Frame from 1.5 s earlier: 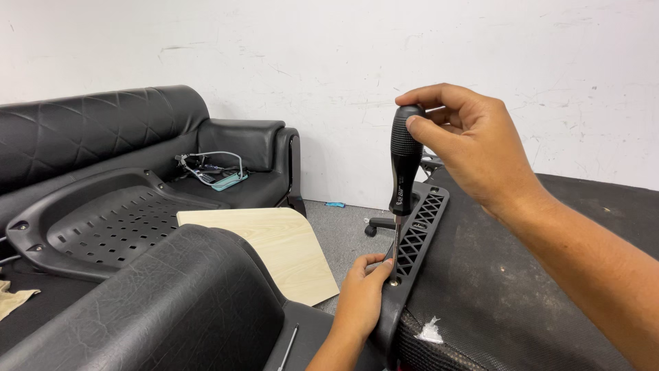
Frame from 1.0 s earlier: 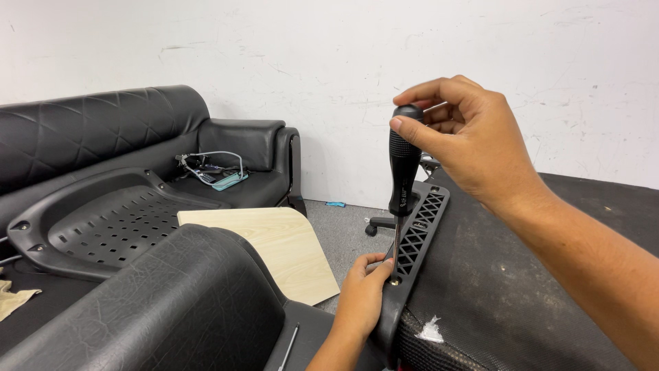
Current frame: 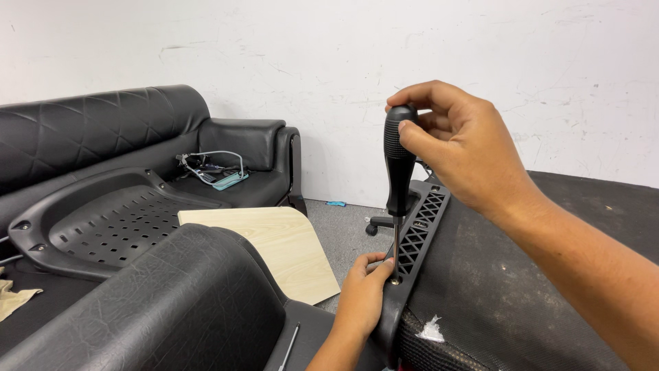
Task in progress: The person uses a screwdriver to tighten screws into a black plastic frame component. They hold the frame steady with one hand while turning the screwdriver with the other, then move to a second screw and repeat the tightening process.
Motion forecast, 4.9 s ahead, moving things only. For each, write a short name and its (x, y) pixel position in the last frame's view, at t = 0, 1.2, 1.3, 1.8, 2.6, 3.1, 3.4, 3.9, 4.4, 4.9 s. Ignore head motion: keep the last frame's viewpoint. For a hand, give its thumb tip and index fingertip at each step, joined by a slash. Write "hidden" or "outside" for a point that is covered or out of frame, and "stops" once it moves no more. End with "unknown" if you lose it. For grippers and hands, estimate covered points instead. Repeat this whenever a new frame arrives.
right hand: (403, 128)/(393, 110) (391, 141)/(391, 114) (392, 134)/(390, 92) (397, 130)/(397, 114) (398, 124)/(387, 99) (404, 121)/(399, 98) (399, 125)/(394, 112) (402, 121)/(383, 112) (407, 125)/(396, 108) (401, 119)/(395, 113)

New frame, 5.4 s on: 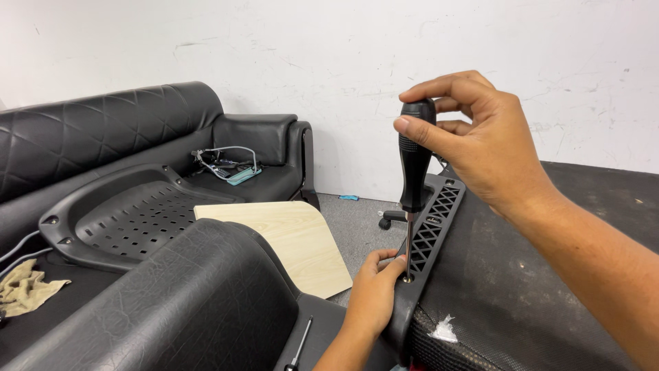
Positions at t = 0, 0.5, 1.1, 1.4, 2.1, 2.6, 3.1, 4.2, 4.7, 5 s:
black-handled screwdriver: (415, 171) (417, 169) (424, 169) (429, 174) (428, 170) (424, 172) (420, 173) (425, 169) (426, 168) (421, 168)
right hand: (401, 123)/(402, 106) (424, 124)/(411, 100) (432, 118)/(417, 102) (427, 123)/(427, 106) (421, 127)/(429, 99) (418, 132)/(429, 102) (409, 150)/(421, 106) (440, 116)/(430, 88) (429, 116)/(433, 91) (427, 119)/(418, 97)

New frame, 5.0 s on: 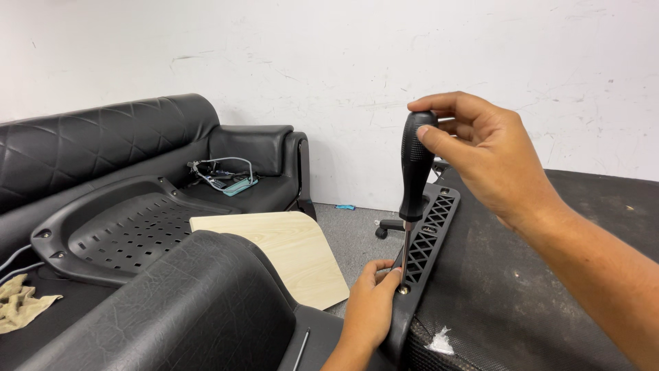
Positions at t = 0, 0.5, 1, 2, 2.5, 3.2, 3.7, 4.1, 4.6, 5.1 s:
right hand: (419, 134)/(410, 113) (427, 128)/(422, 102) (413, 138)/(420, 119) (421, 133)/(417, 116) (423, 131)/(409, 112) (412, 147)/(410, 116) (418, 152)/(410, 112) (416, 138)/(415, 116) (417, 139)/(415, 121) (425, 130)/(411, 113)

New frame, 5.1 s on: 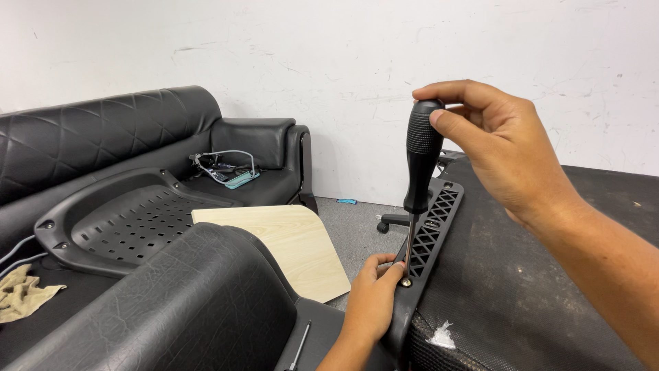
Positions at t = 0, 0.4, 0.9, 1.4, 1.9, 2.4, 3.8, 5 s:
right hand: (430, 119)/(415, 103) (428, 121)/(423, 97) (419, 133)/(419, 106) (413, 139)/(415, 109) (423, 133)/(409, 103) (420, 132)/(411, 90) (439, 116)/(428, 93) (423, 122)/(425, 108)

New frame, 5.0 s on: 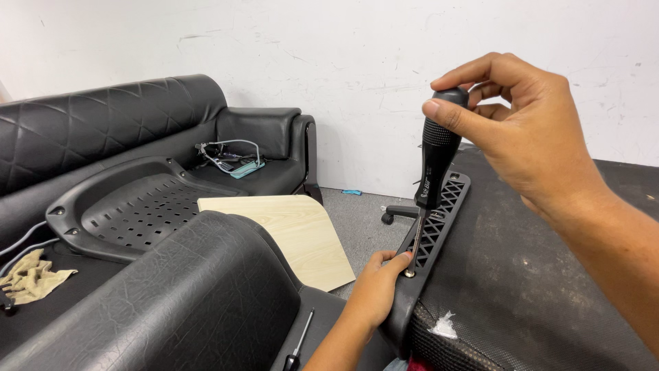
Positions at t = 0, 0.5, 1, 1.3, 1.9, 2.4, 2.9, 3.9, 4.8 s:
right hand: (433, 110)/(435, 95) (438, 107)/(428, 92) (446, 106)/(434, 86) (434, 110)/(436, 100) (431, 113)/(437, 95) (441, 111)/(431, 89) (434, 113)/(427, 82) (438, 112)/(439, 98) (420, 140)/(428, 92)

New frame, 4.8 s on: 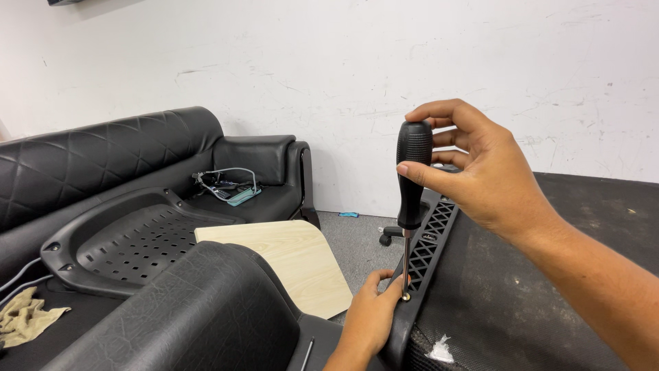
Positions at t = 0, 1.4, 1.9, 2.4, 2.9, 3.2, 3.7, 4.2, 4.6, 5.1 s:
black-handled screwdriver: (412, 190) (423, 197) (419, 191) (420, 189) (426, 193) (417, 187) (414, 181) (372, 200) (348, 210) (337, 216)
brass screw: (406, 297) (404, 301) (405, 297) (405, 296) (406, 295) (407, 297) (397, 312) (380, 333) (362, 343) (355, 353)
left hand: (403, 277)/(393, 277) (404, 277)/(393, 281) (404, 276)/(393, 279) (402, 275)/(393, 276) (401, 277)/(395, 279) (403, 276)/(393, 277) (387, 307)/(373, 267) (373, 310)/(362, 286) (352, 315)/(343, 291) (343, 320)/(334, 296)
right hand: (403, 171)/(409, 126) (415, 149)/(419, 130) (424, 148)/(417, 127) (428, 143)/(422, 113) (426, 146)/(426, 130) (426, 141)/(413, 119) (401, 136)/(406, 109) (362, 162)/(370, 125) (345, 157)/(333, 134) (327, 166)/(323, 134)

